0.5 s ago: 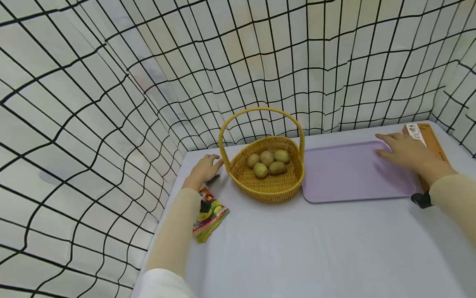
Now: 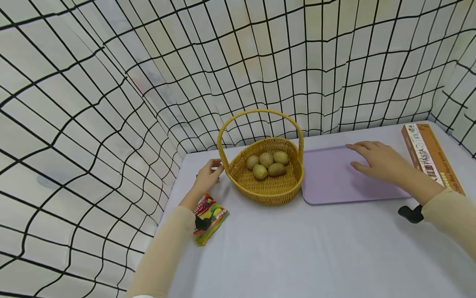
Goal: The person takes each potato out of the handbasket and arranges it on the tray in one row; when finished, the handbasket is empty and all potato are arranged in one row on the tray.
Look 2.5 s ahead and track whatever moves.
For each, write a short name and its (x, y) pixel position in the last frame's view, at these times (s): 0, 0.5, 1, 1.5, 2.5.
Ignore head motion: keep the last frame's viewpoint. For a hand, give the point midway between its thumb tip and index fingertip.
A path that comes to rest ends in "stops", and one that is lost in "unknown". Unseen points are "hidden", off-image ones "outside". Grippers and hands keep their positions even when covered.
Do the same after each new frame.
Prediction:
left hand: (214, 162) (220, 167) (222, 173) stops
right hand: (338, 155) (312, 156) (291, 160) (272, 159) (257, 154)

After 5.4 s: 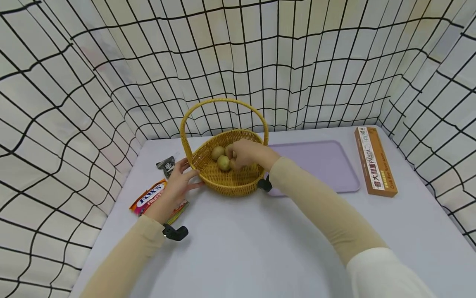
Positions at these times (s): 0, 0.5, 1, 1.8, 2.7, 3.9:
brown oval potato: (236, 165) (238, 160) (249, 163) hidden (297, 162) (276, 168)
right hand: (224, 163) (228, 158) (238, 166) unknown

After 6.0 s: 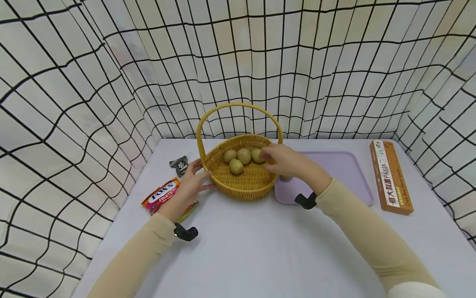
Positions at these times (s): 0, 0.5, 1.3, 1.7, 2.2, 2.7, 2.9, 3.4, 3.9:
yellowish potato: (258, 156) (258, 156) hidden hidden hidden (257, 165) (256, 166) (252, 166) (251, 164)
right hand: (253, 163) (246, 159) (239, 154) (238, 156) (243, 155) (244, 160) (243, 162) stops

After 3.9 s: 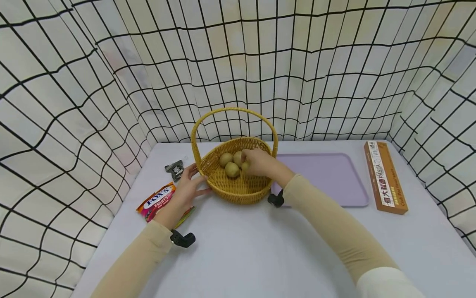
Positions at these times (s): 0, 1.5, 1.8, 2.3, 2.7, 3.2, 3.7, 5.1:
yellowish potato: (247, 167) (269, 166) (279, 167) (294, 168) (299, 172) (297, 175) (297, 174) hidden
right hand: (236, 166) (257, 166) (268, 166) (282, 166) (287, 168) (286, 170) (285, 169) (262, 162)

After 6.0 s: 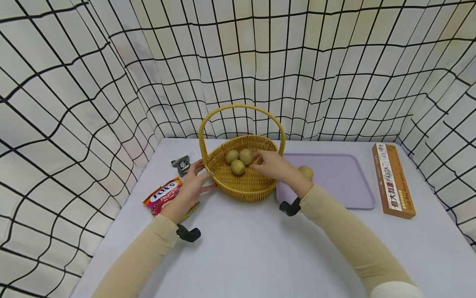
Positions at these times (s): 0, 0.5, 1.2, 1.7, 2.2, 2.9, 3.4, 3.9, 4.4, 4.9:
yellowish potato: (238, 167) (238, 167) (238, 167) (238, 167) (236, 171) (232, 173) (232, 173) (233, 168) (236, 164) (253, 164)
right hand: (243, 163) (237, 160) (230, 161) (229, 160) (226, 168) (221, 171) (222, 170) (222, 167) (226, 165) (243, 164)

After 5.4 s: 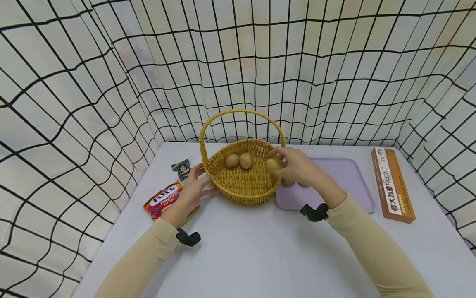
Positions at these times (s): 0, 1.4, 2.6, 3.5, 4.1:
yellowish potato: (274, 166) (317, 176) (319, 177) (320, 179) hidden
right hand: (262, 165) (304, 174) (306, 166) (268, 162) (246, 159)

